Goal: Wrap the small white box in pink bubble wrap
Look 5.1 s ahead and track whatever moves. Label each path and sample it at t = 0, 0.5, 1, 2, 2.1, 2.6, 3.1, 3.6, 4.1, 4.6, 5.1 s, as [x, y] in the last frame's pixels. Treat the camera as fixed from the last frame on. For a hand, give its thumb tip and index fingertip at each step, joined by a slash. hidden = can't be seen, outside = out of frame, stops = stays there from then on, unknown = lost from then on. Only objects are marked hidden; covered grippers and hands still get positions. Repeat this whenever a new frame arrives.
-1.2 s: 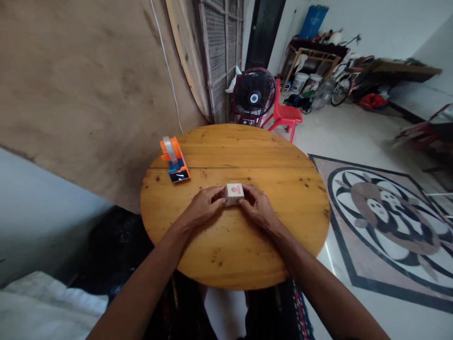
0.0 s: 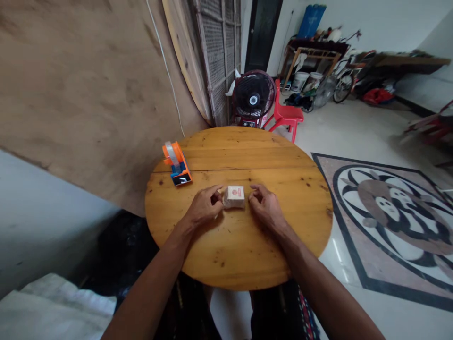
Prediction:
left hand: [220, 203]/[227, 189] [224, 202]/[232, 196] [222, 207]/[229, 192] [225, 206]/[230, 189] [227, 206]/[232, 192] [223, 205]/[229, 189] [227, 206]/[231, 191] [226, 206]/[230, 191] [227, 207]/[230, 191] [228, 208]/[231, 193] [225, 205]/[228, 187]
right hand: [251, 197]/[247, 187] [245, 200]/[237, 193] [244, 205]/[244, 185] [243, 207]/[244, 184] [242, 206]/[241, 188] [246, 206]/[244, 186] [243, 205]/[241, 188] [242, 207]/[240, 188] stops

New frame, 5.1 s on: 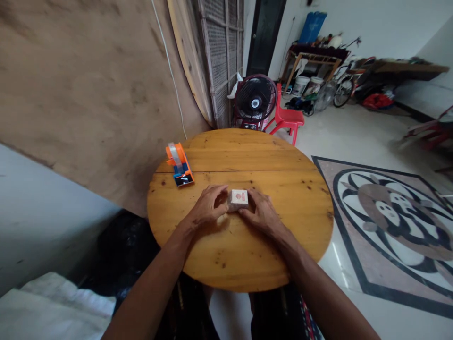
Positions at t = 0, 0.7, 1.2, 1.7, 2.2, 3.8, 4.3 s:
small white box: [239, 198] [234, 199] [232, 196] [232, 200] [234, 204] [240, 202] [249, 204]
pink bubble wrap: [238, 200] [234, 197] [232, 194] [231, 200] [233, 204] [243, 194] [248, 196]
left hand: [227, 207]/[230, 189] [234, 203]/[234, 190] [233, 206]/[230, 190] [235, 212]/[233, 194] [233, 214]/[235, 194] [240, 217]/[237, 180] [238, 215]/[238, 181]
right hand: [242, 210]/[242, 190] [246, 208]/[241, 188] [241, 208]/[241, 192] [242, 206]/[242, 199] [247, 201]/[244, 202] [255, 162]/[254, 167] [263, 159]/[262, 166]

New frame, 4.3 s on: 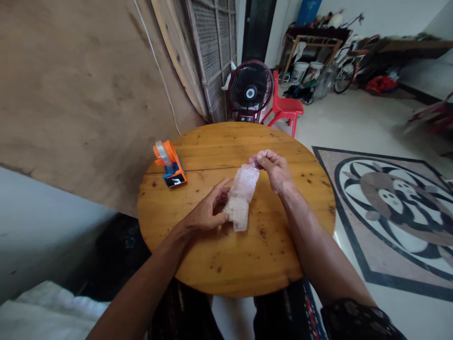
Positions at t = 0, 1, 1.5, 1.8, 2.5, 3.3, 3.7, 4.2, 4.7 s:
pink bubble wrap: [242, 195] [238, 201] [242, 199] [242, 195] [240, 193] [236, 187] [237, 187] [237, 188] [240, 208]
left hand: [232, 217]/[231, 179] [229, 206]/[236, 194] [230, 206]/[230, 186] [227, 201]/[225, 186] [225, 193]/[216, 186] [211, 190]/[212, 182] [219, 200]/[223, 184] [219, 199]/[219, 198] [213, 216]/[230, 227]
right hand: [256, 154]/[257, 162] [250, 158]/[253, 167] [249, 174]/[249, 178] [251, 170]/[255, 175] [248, 165]/[253, 176] [254, 164]/[260, 173] stops

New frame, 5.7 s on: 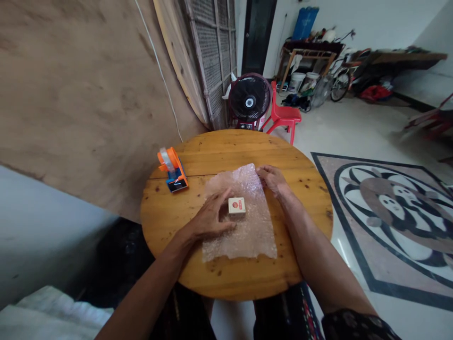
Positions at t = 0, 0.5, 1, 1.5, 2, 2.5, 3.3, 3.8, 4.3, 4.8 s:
small white box: [236, 207] [236, 207] [236, 207] [242, 198] [274, 176] stops
left hand: [235, 227]/[233, 187] [237, 225]/[237, 191] [239, 225]/[235, 187] [236, 222]/[232, 187] [236, 223]/[235, 190] [235, 216]/[237, 200] [226, 205]/[222, 187] [225, 204]/[219, 189] [235, 217]/[234, 196] [235, 219]/[233, 195]
right hand: [255, 169]/[258, 173] [250, 183]/[247, 182] [239, 192]/[238, 188] [244, 207]/[235, 194] [270, 179]/[271, 170] [217, 218]/[208, 210] [238, 186]/[233, 178] [236, 187]/[237, 176] [237, 187]/[239, 176] [239, 197]/[240, 183]

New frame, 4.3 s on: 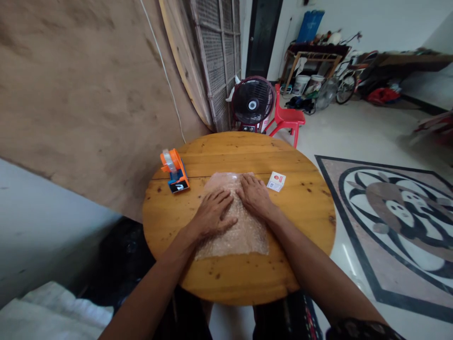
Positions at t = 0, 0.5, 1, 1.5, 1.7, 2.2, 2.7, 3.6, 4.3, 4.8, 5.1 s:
small white box: [277, 181] [277, 181] [277, 181] [277, 181] [277, 181] [276, 180] [241, 192] [231, 204] stops
left hand: [235, 219]/[234, 199] [235, 221]/[234, 198] [237, 227]/[234, 197] [236, 225]/[235, 197] [236, 225]/[235, 199] [236, 225]/[234, 200] [236, 225]/[233, 189] [226, 221]/[228, 186] [229, 221]/[230, 189] [219, 217]/[228, 186] [212, 202]/[214, 180]
right hand: [238, 189]/[240, 178] [240, 199]/[241, 186] [246, 199]/[240, 184] [252, 207]/[248, 194] [251, 191]/[249, 182] [276, 186]/[275, 177] [242, 201]/[236, 182] [237, 210]/[231, 199] [236, 214]/[230, 201] [236, 215]/[228, 199] [239, 213]/[230, 194]

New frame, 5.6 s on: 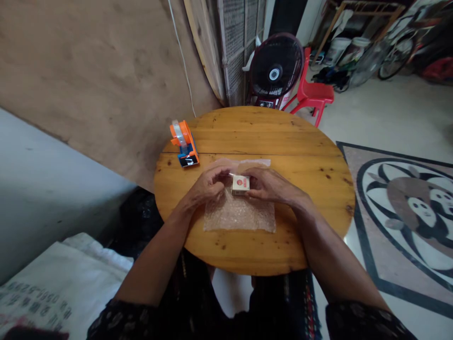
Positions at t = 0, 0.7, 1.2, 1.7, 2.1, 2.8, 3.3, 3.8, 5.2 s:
pink bubble wrap: [239, 197] [239, 197] [239, 197] [239, 197] [242, 197] [241, 178] [243, 180] [242, 178] [230, 179]
left hand: [223, 187]/[236, 174] [230, 193]/[242, 175] [235, 192]/[242, 177] [233, 196]/[237, 175] [234, 227]/[241, 219] [238, 180]/[238, 181] [237, 177]/[234, 180] [236, 177]/[234, 179] [216, 186]/[213, 191]
right hand: [246, 192]/[240, 179] [250, 189]/[241, 170] [249, 195]/[239, 181] [252, 176]/[244, 171] [251, 175]/[243, 174] [254, 172]/[246, 157] [253, 174]/[249, 175] [253, 173]/[248, 172] [243, 179]/[241, 181]

